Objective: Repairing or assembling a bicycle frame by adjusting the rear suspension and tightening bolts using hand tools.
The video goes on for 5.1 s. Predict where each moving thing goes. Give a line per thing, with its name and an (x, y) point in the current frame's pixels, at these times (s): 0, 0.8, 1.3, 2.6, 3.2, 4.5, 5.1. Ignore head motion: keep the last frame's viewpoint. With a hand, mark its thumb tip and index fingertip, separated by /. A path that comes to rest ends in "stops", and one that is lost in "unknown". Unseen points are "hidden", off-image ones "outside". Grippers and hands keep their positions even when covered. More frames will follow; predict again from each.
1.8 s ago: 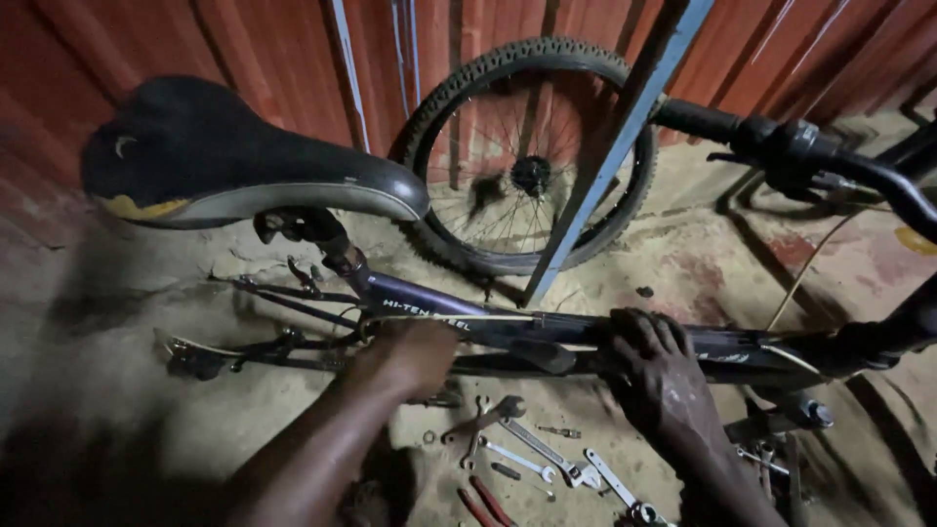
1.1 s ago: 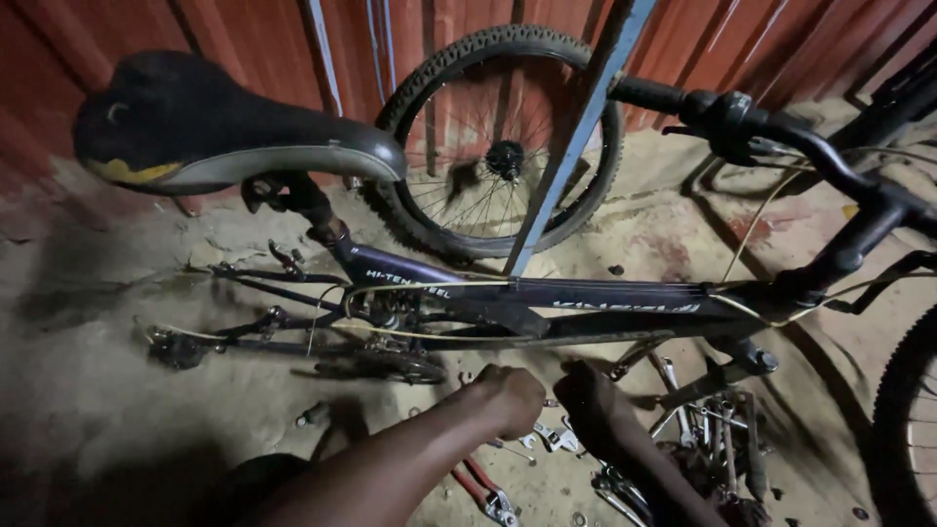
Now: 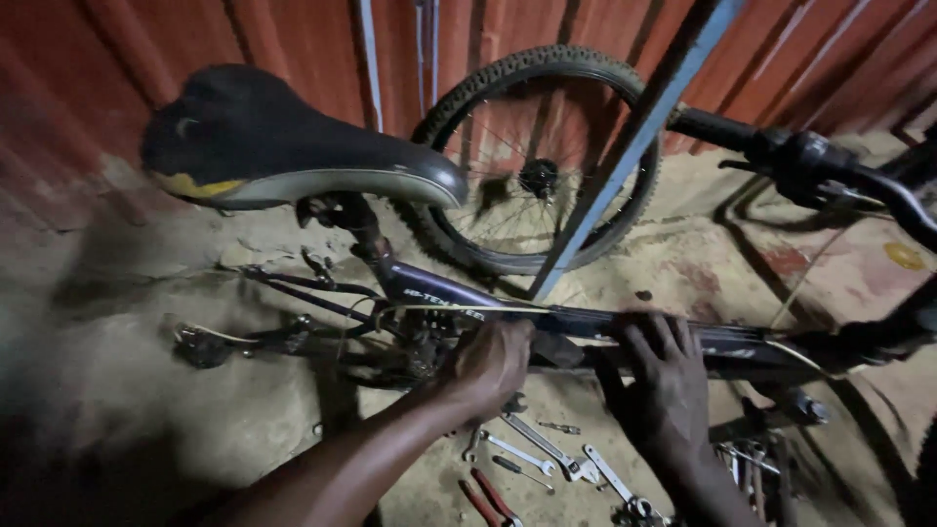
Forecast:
short cream cable housing: (471, 307) (471, 307) (455, 309) (538, 312) hidden (492, 309) (478, 281)
left hand: (526, 344)/(514, 341) (524, 338)/(518, 358) (514, 326)/(506, 343) (532, 326)/(510, 309) (496, 312)/(504, 315) (459, 312)/(454, 311) (379, 361)/(374, 346)
right hand: (605, 356)/(610, 335) (570, 343)/(577, 328) (581, 348)/(583, 316) (618, 354)/(622, 320) (583, 336)/(589, 315) (597, 346)/(606, 328) (590, 336)/(597, 323)

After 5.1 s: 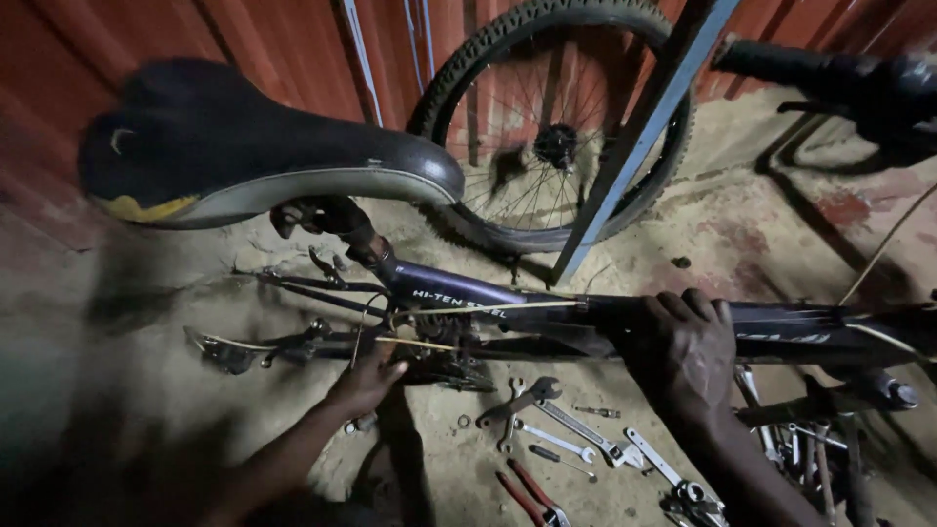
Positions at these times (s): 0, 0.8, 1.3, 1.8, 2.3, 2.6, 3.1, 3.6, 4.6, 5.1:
dark purple bicycle frame with saddle and handlebar: (586, 318) (584, 292) (589, 293) (583, 316) (565, 321) (561, 314) (564, 315) (564, 315) (580, 334) (572, 338)
short cream cable housing: (490, 307) (490, 307) (490, 307) (490, 307) (468, 318) (461, 317) (445, 329) (526, 338) (536, 344) (523, 373)
left hand: (403, 368)/(397, 351) (431, 343)/(431, 345) (429, 341)/(429, 330) (436, 358)/(423, 347) (428, 358)/(427, 343) (415, 364)/(426, 348) (433, 357)/(441, 351) (426, 360)/(432, 350) (354, 359)/(351, 338) (284, 173)/(253, 121)
right hand: (631, 333)/(639, 318) (620, 291)/(636, 295) (625, 287)/(650, 313) (643, 326)/(647, 326) (529, 312)/(528, 312) (505, 320)/(506, 311) (517, 347)/(511, 337) (451, 342)/(451, 359) (434, 338)/(438, 337) (419, 350)/(429, 352)

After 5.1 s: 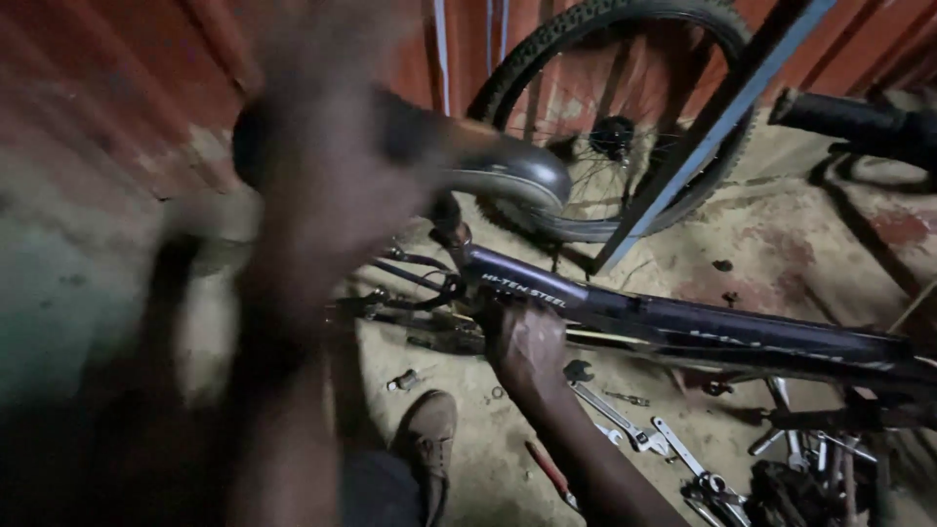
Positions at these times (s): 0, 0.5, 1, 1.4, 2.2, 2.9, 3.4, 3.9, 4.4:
dark purple bicycle frame with saddle and handlebar: (630, 316) (633, 319) (640, 303) (663, 302) (648, 315) (644, 311) (652, 306) (657, 310) (650, 310)
short cream cable housing: (600, 337) (595, 346) (503, 371) (612, 418) hidden hidden hidden hidden hidden
long yellow cable with inner wire: (923, 240) (923, 240) (923, 240) (923, 240) (923, 240) outside outside outside outside
left hand: (421, 141)/(398, 95) (583, 164)/(495, 104) (567, 115)/(527, 91) (560, 94)/(535, 107) (899, 376)/(873, 337) (911, 358)/(898, 346) (929, 346)/(923, 328) outside outside
right hand: (486, 313)/(492, 318) (468, 312)/(479, 329) (532, 408)/(534, 400) (677, 422)/(668, 387) outside outside outside outside outside

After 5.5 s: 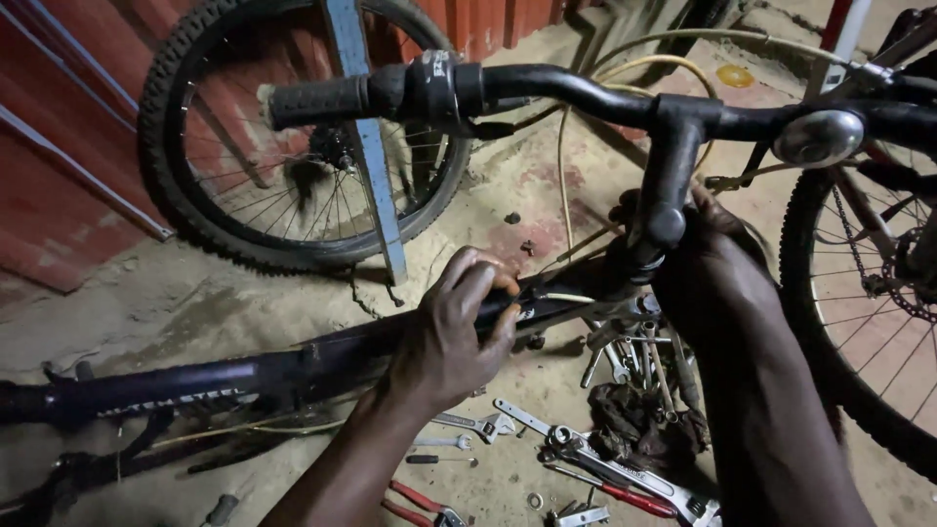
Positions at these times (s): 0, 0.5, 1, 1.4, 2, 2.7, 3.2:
dark purple bicycle frame with saddle and handlebar: (310, 366) (306, 361) (307, 365) (296, 362) (295, 358) (272, 375) (302, 362)
long yellow cable with inner wire: (600, 237) (595, 245) (598, 248) (587, 250) (576, 256) (596, 254) (581, 231)
left hand: (510, 314)/(505, 297) (514, 275)/(511, 283) (505, 298)/(501, 293) (505, 283)/(496, 287) (476, 289)/(458, 291) (399, 303)/(409, 302) (262, 374)/(262, 357)
right hand: (676, 202)/(662, 182) (672, 266)/(662, 221) (728, 272)/(686, 251) (675, 275)/(682, 266) (684, 231)/(677, 206) (450, 329)/(441, 282) (448, 335)/(432, 290)

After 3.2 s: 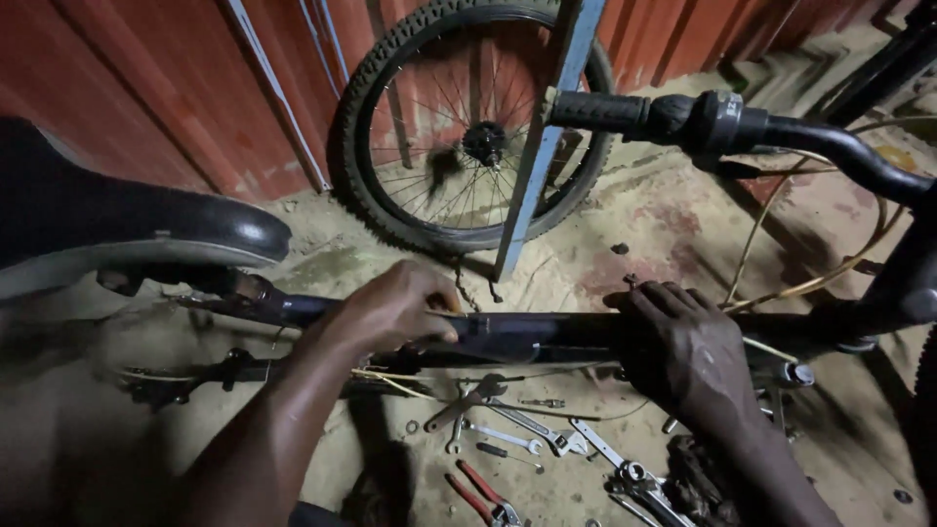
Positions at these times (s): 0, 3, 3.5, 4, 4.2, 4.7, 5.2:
dark purple bicycle frame with saddle and handlebar: (483, 334) (483, 310) (486, 349) (539, 351) (542, 348) (546, 333) (516, 308)
long yellow cable with inner wire: (813, 283) outside stops
left hand: (448, 334)/(448, 320) (533, 328)/(521, 283) (617, 359)/(589, 321) (614, 299)/(589, 276) (604, 293)/(586, 271) (570, 287)/(587, 248) (456, 308)/(460, 262)

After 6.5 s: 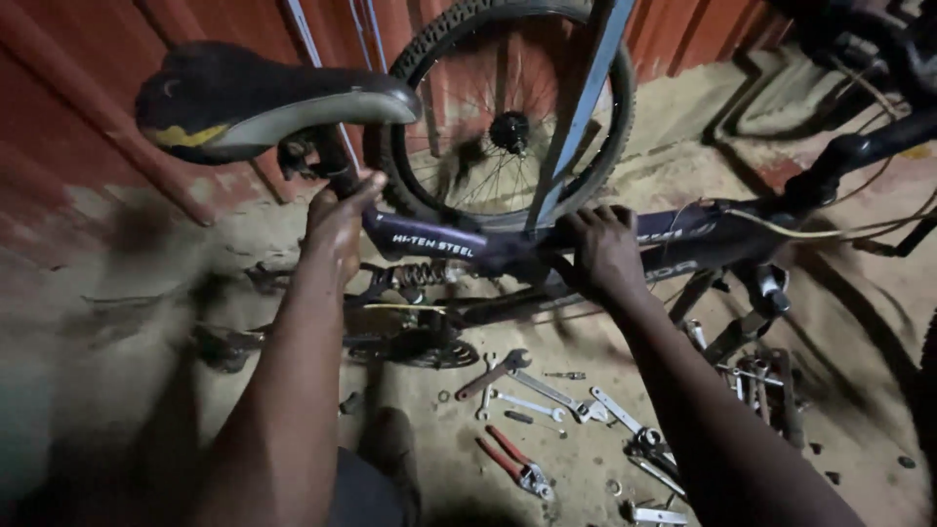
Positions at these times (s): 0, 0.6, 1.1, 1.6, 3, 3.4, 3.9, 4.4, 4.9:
dark purple bicycle frame with saddle and handlebar: (530, 249) (541, 249) (549, 224) (573, 225) (556, 245) (537, 239) (526, 227) (543, 225) (549, 217)
small metal bolt: hidden hidden hidden hidden hidden hidden hidden (507, 342) (518, 273)
left hand: (384, 170)/(366, 177) (363, 178)/(366, 198) (380, 166)/(377, 186) (435, 182)/(418, 194) (426, 217)/(407, 203) (308, 193)/(353, 171) (230, 197)/(263, 179) (239, 184)/(245, 163) (276, 151)/(301, 137)
right hand: (555, 261)/(562, 231) (850, 163)/(863, 169) unknown

